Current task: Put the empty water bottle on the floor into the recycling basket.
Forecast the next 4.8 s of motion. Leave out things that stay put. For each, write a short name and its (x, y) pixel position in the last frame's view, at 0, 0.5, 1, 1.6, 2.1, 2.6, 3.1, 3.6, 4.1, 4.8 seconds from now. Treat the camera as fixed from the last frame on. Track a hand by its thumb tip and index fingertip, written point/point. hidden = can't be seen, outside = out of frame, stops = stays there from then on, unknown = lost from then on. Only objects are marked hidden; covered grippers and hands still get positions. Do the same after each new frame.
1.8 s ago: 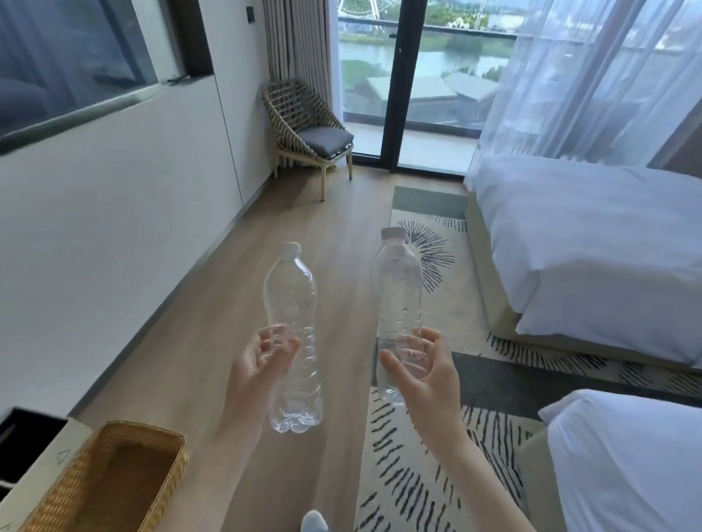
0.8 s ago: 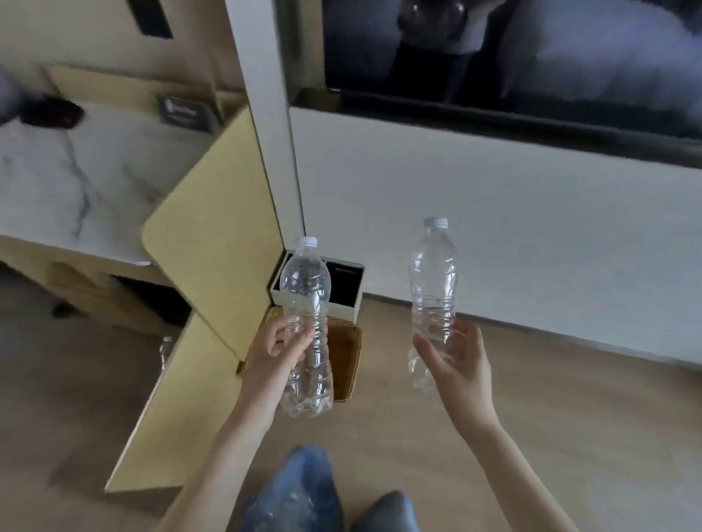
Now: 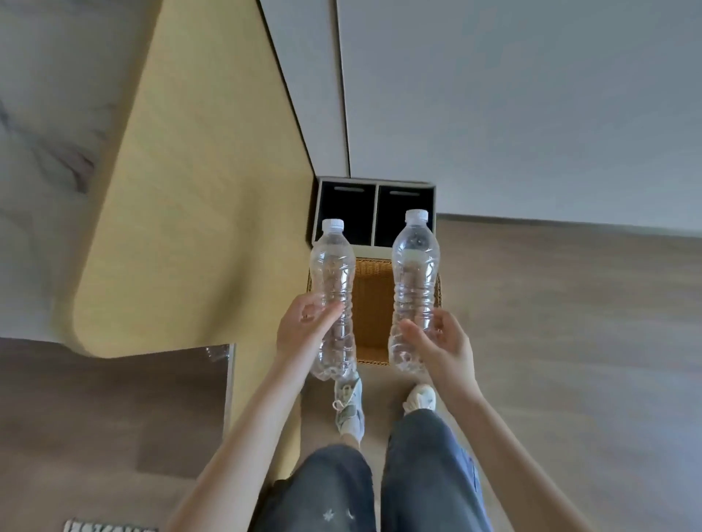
clear empty plastic bottle: (333, 301) (350, 300) (341, 304) (338, 304) (334, 321) stops
clear empty plastic bottle: (414, 291) (373, 300) (358, 303) (355, 304) (354, 310) stops
left hand: (344, 300)/(326, 292) (355, 299)/(346, 296) (345, 306)/(336, 304) (341, 308)/(331, 306) (344, 294)/(341, 292) (370, 223)/(357, 202) (370, 364)/(337, 297) outside/(167, 445) outside unknown
right hand: (402, 325)/(415, 314) (369, 312)/(380, 309) (355, 312)/(364, 309) (350, 313)/(361, 310) (365, 293)/(371, 291) (427, 219)/(439, 193) (483, 330)/(498, 253) (315, 363)/(324, 283) outside outside

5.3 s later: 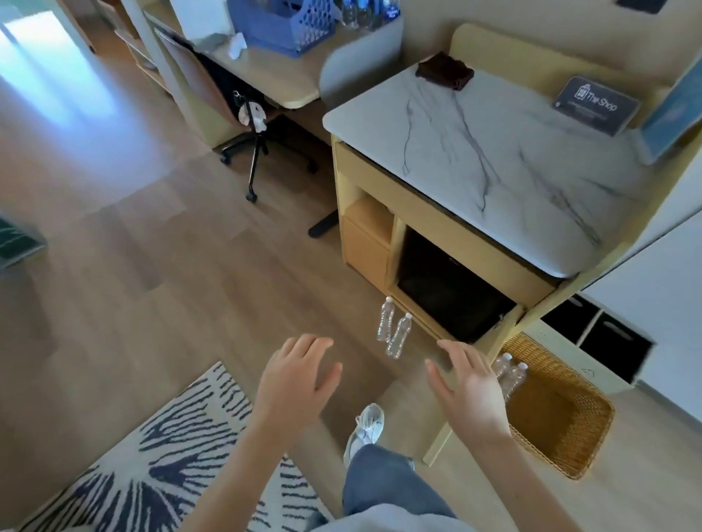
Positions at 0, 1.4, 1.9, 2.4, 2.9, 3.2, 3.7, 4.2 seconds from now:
clear empty plastic bottle: (386, 319) (386, 319) (386, 319) (385, 320) (379, 322) (370, 309) (370, 246) (380, 202)
clear empty plastic bottle: (399, 336) (399, 336) (399, 336) (397, 335) (395, 335) (392, 327) (410, 267) (422, 239)
left hand: (337, 361)/(329, 348) (367, 233)/(370, 228) (379, 310)/(381, 307) (385, 324)/(378, 322) (381, 327)/(374, 328) (372, 317)/(364, 314) (373, 260)/(365, 258) (370, 223)/(377, 204)
right hand: (431, 369)/(442, 352) (412, 262)/(422, 262) (397, 331)/(404, 330) (394, 338)/(406, 338) (390, 337)/(397, 343) (386, 332)/(392, 334) (400, 279)/(408, 286) (403, 253)/(424, 256)

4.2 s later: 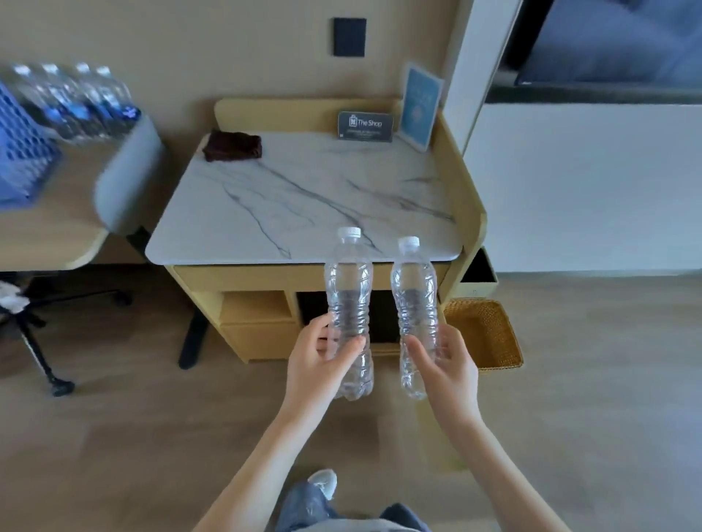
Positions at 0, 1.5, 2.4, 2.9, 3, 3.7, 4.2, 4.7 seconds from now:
clear empty plastic bottle: (350, 313) hidden outside outside outside outside (544, 241) (492, 301)
clear empty plastic bottle: (416, 317) hidden outside outside outside outside (554, 254) (497, 311)
left hand: (361, 339)/(340, 314) outside outside outside outside (614, 247)/(576, 255) (517, 287)/(500, 287) (478, 328)/(463, 326)
right hand: (408, 340)/(423, 328) outside outside outside outside (643, 243)/(647, 238) (539, 288)/(542, 290) (490, 329)/(490, 331)

